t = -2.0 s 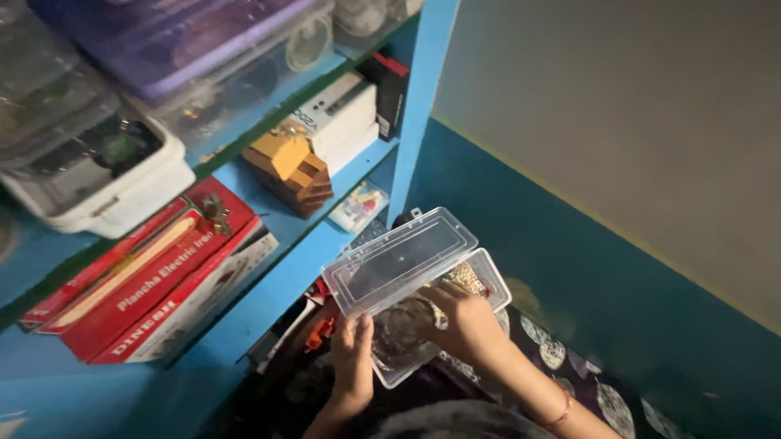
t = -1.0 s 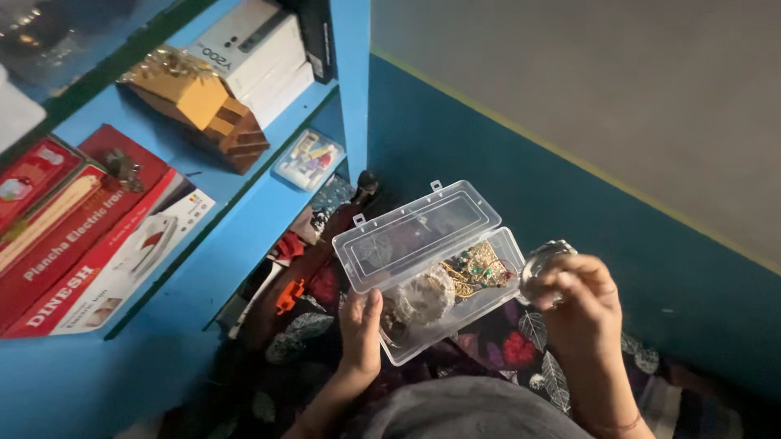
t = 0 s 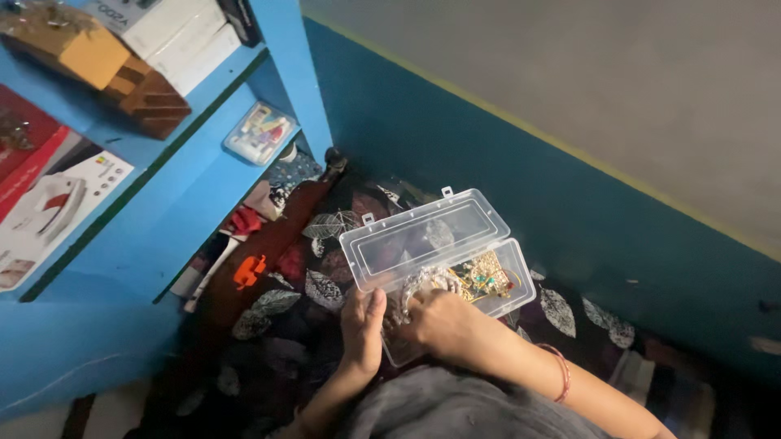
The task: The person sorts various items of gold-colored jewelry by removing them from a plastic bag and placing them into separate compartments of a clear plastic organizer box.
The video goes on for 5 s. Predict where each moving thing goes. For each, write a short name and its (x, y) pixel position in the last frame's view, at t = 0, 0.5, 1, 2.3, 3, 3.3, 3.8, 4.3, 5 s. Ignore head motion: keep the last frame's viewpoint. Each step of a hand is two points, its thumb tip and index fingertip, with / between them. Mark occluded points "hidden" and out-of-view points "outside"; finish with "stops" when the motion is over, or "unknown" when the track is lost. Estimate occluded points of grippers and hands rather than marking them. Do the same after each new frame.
clear plastic hinged jewelry box: (437, 273) (447, 268) (461, 266) (459, 266) (468, 272) (466, 269) (463, 269) (452, 265) (365, 227)
bunch of silver bangles: (427, 290) (528, 276) (502, 268) (512, 287) (501, 265) (498, 262) (522, 257) (570, 238) (596, 245)
small clear plastic bag: (403, 296) (442, 291) (442, 294) (443, 291) (450, 304) (448, 299) (459, 290) (485, 259) (527, 279)
left hand: (379, 293)/(385, 275) (388, 283)/(398, 267) (407, 278)/(414, 264) (408, 281)/(416, 269) (428, 283)/(432, 275) (425, 281)/(430, 271) (414, 279)/(420, 276) (404, 275)/(408, 267) (303, 252)/(317, 238)
right hand: (424, 334)/(403, 335) (493, 329)/(480, 308) (464, 299)/(454, 277) (472, 304)/(457, 291) (466, 290)/(463, 274) (463, 287)/(465, 280) (493, 286)/(495, 278) (547, 258)/(556, 253) (600, 266)/(609, 274)

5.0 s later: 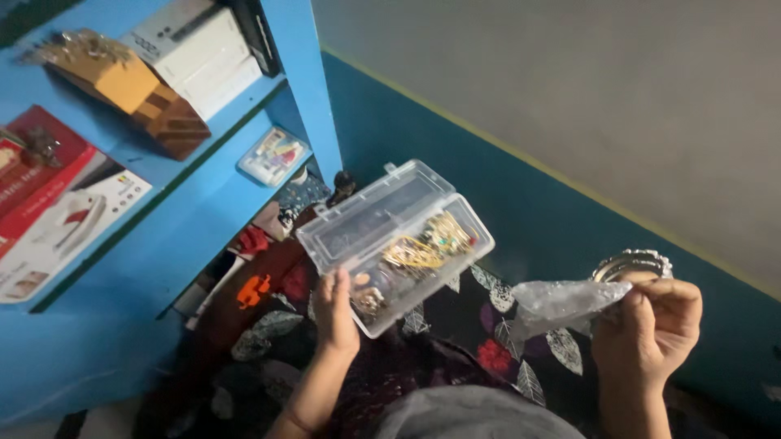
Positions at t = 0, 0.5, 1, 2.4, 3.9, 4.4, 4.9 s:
clear plastic hinged jewelry box: (398, 250) (314, 215) (284, 219) (305, 234) (229, 238) (237, 236) (227, 220)
bunch of silver bangles: (631, 273) (552, 278) (506, 271) (425, 299) (423, 311) (417, 308) (415, 310)
small clear plastic bag: (561, 305) (491, 306) (455, 301) (428, 344) (412, 352) stops
left hand: (339, 271)/(351, 259) (267, 238)/(284, 228) (244, 244)/(263, 229) (286, 261)/(290, 248) (208, 272)/(207, 267) (213, 268)/(213, 268) (196, 250)/(190, 253)
right hand: (636, 293)/(645, 302) (556, 293)/(561, 291) (500, 285)/(503, 277) (430, 277)/(421, 277) (421, 310)/(421, 298) stops

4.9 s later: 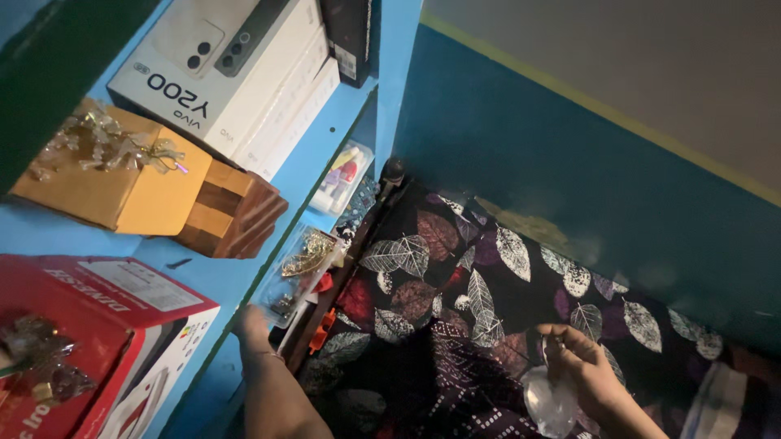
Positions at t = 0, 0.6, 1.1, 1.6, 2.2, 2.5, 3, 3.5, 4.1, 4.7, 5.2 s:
clear plastic hinged jewelry box: (297, 274) (279, 258) (277, 259) (272, 278) stops
bunch of silver bangles: (545, 349) (537, 350) (539, 345) (569, 350) (684, 382) (690, 385) (687, 384) (685, 383) outside outside outside
small clear plastic bag: (550, 400) (542, 399) (544, 397) (576, 411) (602, 407) (624, 387) (654, 398) (645, 402) (665, 414) (661, 411) (691, 425)
left hand: (247, 300)/(237, 302) (252, 278)/(234, 277) (242, 284)/(201, 275) (483, 348)/(491, 331) (584, 411)/(577, 387) (586, 385)/(579, 366) (631, 390)/(613, 372) (629, 391)/(631, 378) (613, 374)/(614, 359) (628, 384)/(624, 374) (667, 398)/(666, 390)
right hand: (555, 350)/(541, 330) (546, 350)/(533, 331) (545, 346)/(532, 326) (589, 355)/(557, 322) (693, 353)/(673, 333) (671, 403)/(662, 396) (697, 398)/(691, 405) (669, 405)/(660, 397) outside/(727, 408) outside/(711, 409) outside

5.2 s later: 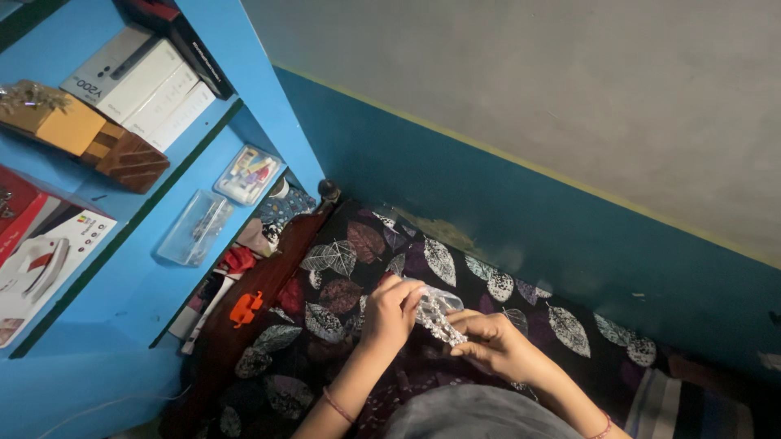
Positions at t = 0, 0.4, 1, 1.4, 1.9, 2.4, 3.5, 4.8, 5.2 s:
bunch of silver bangles: (441, 324) (434, 317) (426, 311) (419, 299) (421, 301) hidden (428, 300) (428, 314) (414, 306)
small clear plastic bag: (433, 306) (423, 303) (420, 307) (414, 298) (412, 293) (404, 280) (427, 303) (428, 315) (415, 308)
left hand: (420, 288)/(421, 283) (420, 291)/(424, 284) (416, 291)/(421, 282) (404, 282)/(406, 275) (407, 283)/(411, 275) (414, 285)/(417, 279) (407, 281)/(410, 285) (392, 275)/(405, 292) (366, 275)/(381, 293)
right hand: (454, 355)/(450, 347) (447, 343)/(439, 330) (430, 306)/(420, 304) (432, 303)/(430, 292) (437, 309)/(434, 299) (420, 307)/(418, 295) (447, 296)/(442, 274) (441, 323)/(413, 295) (425, 328)/(423, 289)

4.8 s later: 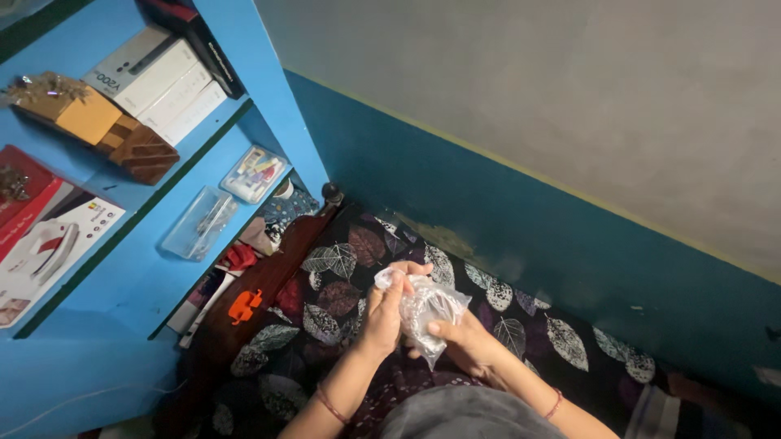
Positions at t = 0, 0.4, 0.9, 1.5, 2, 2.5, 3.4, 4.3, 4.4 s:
clear plastic hinged jewelry box: (199, 224) (199, 224) (199, 224) (199, 224) (199, 224) (199, 224) (229, 216) (236, 221) (236, 221)
bunch of silver bangles: (430, 313) (416, 306) (393, 309) (362, 331) (338, 337) (316, 309) (343, 311) (353, 316) (355, 320)
small clear plastic bag: (430, 315) (417, 308) (393, 315) (362, 331) (337, 337) (315, 308) (341, 311) (351, 316) (353, 320)
left hand: (396, 274)/(408, 292) (371, 274)/(384, 293) (344, 284)/(366, 297) (341, 302)/(369, 297) (313, 285)/(355, 308) (298, 258)/(338, 284) (243, 261)/(214, 245) (213, 245)/(208, 243) (207, 244)/(204, 244)
right hand: (442, 322)/(416, 295) (426, 328)/(426, 290) (429, 314)/(413, 274) (380, 349)/(355, 325) (330, 365)/(308, 320) (310, 342)/(307, 293) (334, 329)/(344, 299) (346, 331)/(355, 306) (348, 333)/(357, 308)

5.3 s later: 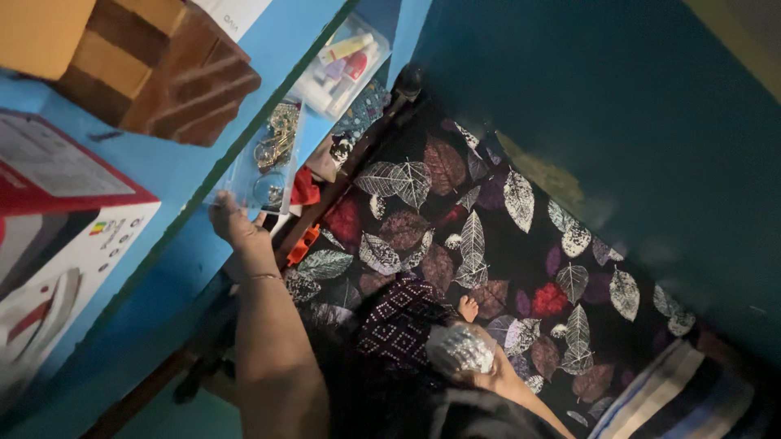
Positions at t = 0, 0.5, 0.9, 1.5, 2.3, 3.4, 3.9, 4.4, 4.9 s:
clear plastic hinged jewelry box: (265, 159) (286, 199) (409, 314) outside outside outside outside outside outside
bunch of silver bangles: (463, 351) (470, 375) (543, 429) outside outside outside outside outside outside
small clear plastic bag: (460, 351) (468, 374) (542, 427) outside outside outside outside outside outside
left hand: (222, 193)/(216, 195) (227, 240)/(224, 234) (305, 320)/(304, 299) outside/(480, 433) (537, 409)/(521, 378) outside/(631, 427) outside/(570, 418) outside/(546, 407) outside/(564, 396)
right hand: (467, 380)/(461, 325) (470, 405)/(466, 343) outside/(542, 376) outside outside outside/(636, 432) outside outside outside

